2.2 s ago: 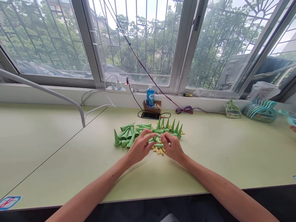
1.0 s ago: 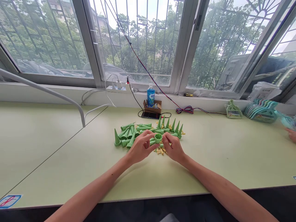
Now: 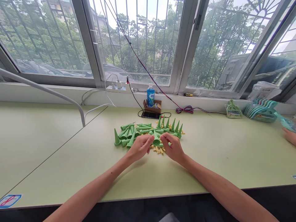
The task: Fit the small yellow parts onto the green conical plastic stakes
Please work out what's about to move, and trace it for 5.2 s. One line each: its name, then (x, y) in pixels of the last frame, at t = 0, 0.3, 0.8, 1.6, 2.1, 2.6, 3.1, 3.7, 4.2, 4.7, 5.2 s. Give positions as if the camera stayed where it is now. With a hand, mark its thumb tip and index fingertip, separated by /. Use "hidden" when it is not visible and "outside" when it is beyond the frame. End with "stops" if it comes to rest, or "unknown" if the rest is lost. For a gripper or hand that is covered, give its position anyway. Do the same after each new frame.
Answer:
left hand: (154, 136)/(148, 150) (159, 143)/(157, 143) (157, 140)/(158, 133) (157, 138)/(153, 146) (159, 143)/(159, 138) (157, 140)/(154, 137) (154, 132)/(153, 148) (159, 144)/(157, 142) (156, 138)/(152, 139) (156, 136)/(152, 148) (158, 143)/(154, 137)

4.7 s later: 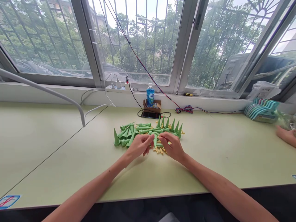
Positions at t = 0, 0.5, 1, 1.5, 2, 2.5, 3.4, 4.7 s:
left hand: (155, 135)/(151, 148) (158, 143)/(154, 137) (158, 141)/(154, 137) (152, 131)/(158, 148) (152, 131)/(155, 146) (156, 137)/(153, 144) (157, 143)/(157, 142) (159, 144)/(153, 144)

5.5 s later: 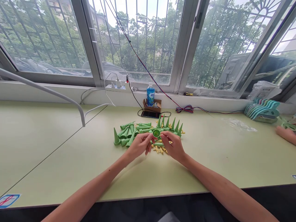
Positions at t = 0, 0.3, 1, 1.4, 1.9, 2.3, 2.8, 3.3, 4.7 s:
left hand: (155, 134)/(155, 143) (152, 129)/(153, 142) (158, 140)/(153, 144) (158, 143)/(154, 144) (156, 137)/(155, 136) (155, 133)/(156, 149) (155, 133)/(158, 148) (157, 138)/(152, 144) (157, 141)/(156, 137)
right hand: (162, 136)/(159, 138) (159, 138)/(156, 138) (160, 137)/(158, 140) (160, 136)/(161, 143) (162, 134)/(161, 140) (164, 134)/(162, 139) (162, 136)/(159, 139) (161, 137)/(159, 136) (161, 136)/(163, 143)

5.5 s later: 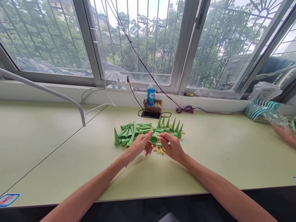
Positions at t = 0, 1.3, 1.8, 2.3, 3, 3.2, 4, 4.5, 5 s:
left hand: (154, 131)/(155, 144) (157, 140)/(157, 138) (157, 136)/(158, 149) (157, 138)/(153, 146) (158, 145)/(159, 142) (157, 145)/(161, 140) (154, 131)/(153, 148) (157, 140)/(152, 145) (159, 144)/(156, 144)
right hand: (161, 138)/(158, 140) (162, 134)/(165, 144) (163, 135)/(162, 140) (161, 137)/(158, 139) (162, 137)/(165, 146) (162, 137)/(164, 146) (162, 137)/(161, 143) (160, 138)/(159, 142) (160, 137)/(164, 146)

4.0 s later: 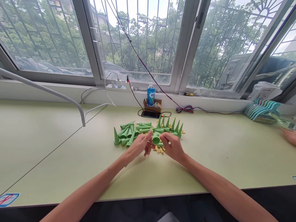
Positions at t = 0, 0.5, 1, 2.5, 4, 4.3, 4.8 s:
left hand: (154, 131)/(153, 147) (157, 139)/(152, 145) (159, 144)/(156, 143) (157, 138)/(151, 146) (152, 130)/(150, 142) (156, 133)/(153, 141) (158, 141)/(157, 135)
right hand: (162, 136)/(161, 143) (160, 138)/(159, 141) (160, 137)/(164, 145) (160, 137)/(158, 140) (160, 138)/(157, 139) (159, 138)/(156, 139) (161, 136)/(163, 144)

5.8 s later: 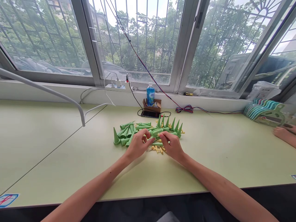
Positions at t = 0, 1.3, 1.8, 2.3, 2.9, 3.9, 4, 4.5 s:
green conical plastic stake: (156, 134) (154, 138) (155, 141) (155, 137) (156, 137) (154, 134) stops
left hand: (156, 138)/(149, 139) (156, 135)/(152, 142) (159, 144)/(154, 142) (158, 143)/(158, 137) (157, 142)/(159, 136) (156, 138)/(155, 143) (157, 140)/(155, 142) (157, 138)/(154, 136)
right hand: (161, 134)/(159, 139) (159, 138)/(157, 136) (161, 136)/(162, 144) (160, 136)/(161, 144) (162, 135)/(163, 145) (159, 137)/(159, 141) stops

